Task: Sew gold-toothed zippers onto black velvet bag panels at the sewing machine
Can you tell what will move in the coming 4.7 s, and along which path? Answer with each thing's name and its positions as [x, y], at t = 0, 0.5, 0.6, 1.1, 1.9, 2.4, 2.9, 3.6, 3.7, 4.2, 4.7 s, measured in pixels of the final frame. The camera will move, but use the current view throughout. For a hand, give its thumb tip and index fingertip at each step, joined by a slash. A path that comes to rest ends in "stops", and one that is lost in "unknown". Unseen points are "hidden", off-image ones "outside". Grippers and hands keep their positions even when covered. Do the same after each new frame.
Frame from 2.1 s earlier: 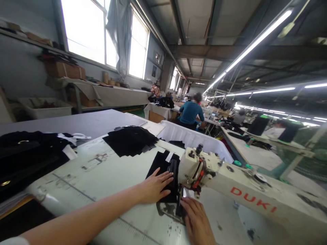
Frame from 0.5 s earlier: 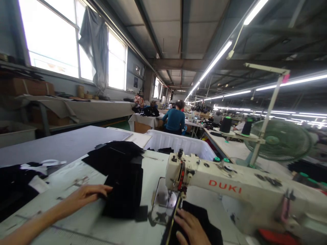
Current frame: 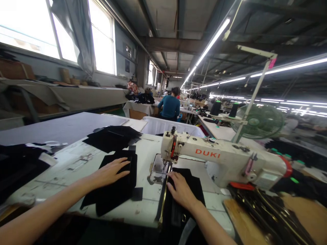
black velvet panel with gold zipper: [182, 201] [180, 199] [180, 198] [182, 202] [180, 192] [181, 194] [180, 193] [179, 197] [179, 195] [180, 198] [180, 195]
plain black velvet panel: [115, 182] [132, 172] [129, 180] [140, 191] [143, 184] [143, 184] [143, 186] [141, 187] [139, 189] [141, 191] [144, 181]
left hand: [128, 173]/[130, 164] [125, 199]/[115, 196] [124, 190]/[126, 193] [145, 195]/[150, 185] [157, 171]/[159, 164] [155, 182]/[164, 172] [155, 184]/[163, 172] [156, 181]/[164, 173] [156, 182]/[163, 174] [160, 191]/[163, 174] [158, 194]/[165, 174]
right hand: [171, 185]/[165, 177] [167, 185]/[162, 177] [167, 185]/[162, 177] [167, 186]/[162, 178] [165, 180]/[161, 172] [167, 180]/[163, 172] [165, 179]/[161, 171] [165, 188]/[160, 184] [163, 195]/[159, 195] [167, 186]/[162, 176] [165, 187]/[163, 177]

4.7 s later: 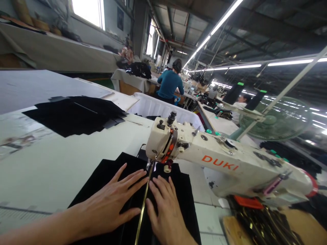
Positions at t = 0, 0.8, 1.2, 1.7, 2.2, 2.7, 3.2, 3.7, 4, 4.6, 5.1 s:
black velvet panel with gold zipper: [170, 214] [170, 209] [170, 209] [170, 208] [170, 203] [169, 200] [170, 212] [172, 207] [174, 213] [173, 214] [172, 210]
plain black velvet panel: [110, 203] [111, 198] [111, 198] [112, 197] [116, 193] [116, 190] [112, 204] [114, 202] [109, 207] [105, 203] [107, 200]
left hand: [137, 207]/[151, 180] [136, 208]/[151, 179] [136, 207]/[152, 179] [135, 210]/[151, 178] [138, 199]/[152, 173] [138, 198]/[153, 172] [143, 196]/[153, 172] [144, 193]/[153, 172] [136, 221]/[148, 189] outside/[139, 220] [112, 243]/[140, 229]
right hand: [150, 198]/[148, 183] [148, 199]/[147, 182] [149, 198]/[148, 182] [148, 198]/[147, 181] [151, 189]/[149, 173] [152, 189]/[149, 173] [152, 187]/[150, 172] [156, 183]/[151, 171] [157, 193]/[152, 183] outside/[137, 241] [143, 230]/[138, 228]

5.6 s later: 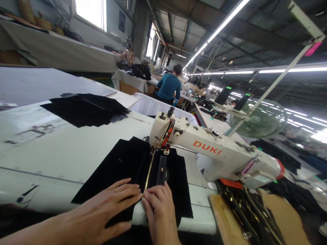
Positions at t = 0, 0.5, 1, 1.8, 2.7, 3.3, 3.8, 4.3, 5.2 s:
black velvet panel with gold zipper: [168, 182] [169, 173] [170, 163] [171, 159] [173, 160] [173, 156] [174, 158] [174, 157] [173, 155]
plain black velvet panel: [117, 174] [122, 163] [128, 152] [133, 145] [131, 145] [131, 144] [131, 144] [130, 144] [133, 140]
left hand: [122, 224]/[141, 197] [127, 198]/[144, 179] [136, 179]/[148, 166] [148, 156]/[150, 158] [145, 162]/[151, 163] [142, 161]/[151, 161] [143, 161]/[150, 160] [145, 163]/[152, 162] [145, 160]/[153, 156]
right hand: [146, 196]/[141, 197] [149, 180]/[145, 183] [151, 168]/[147, 168] [154, 159]/[154, 157] [157, 155]/[156, 153] [154, 161]/[149, 157] [152, 161]/[150, 158] [153, 162]/[151, 157] [155, 158]/[151, 155]

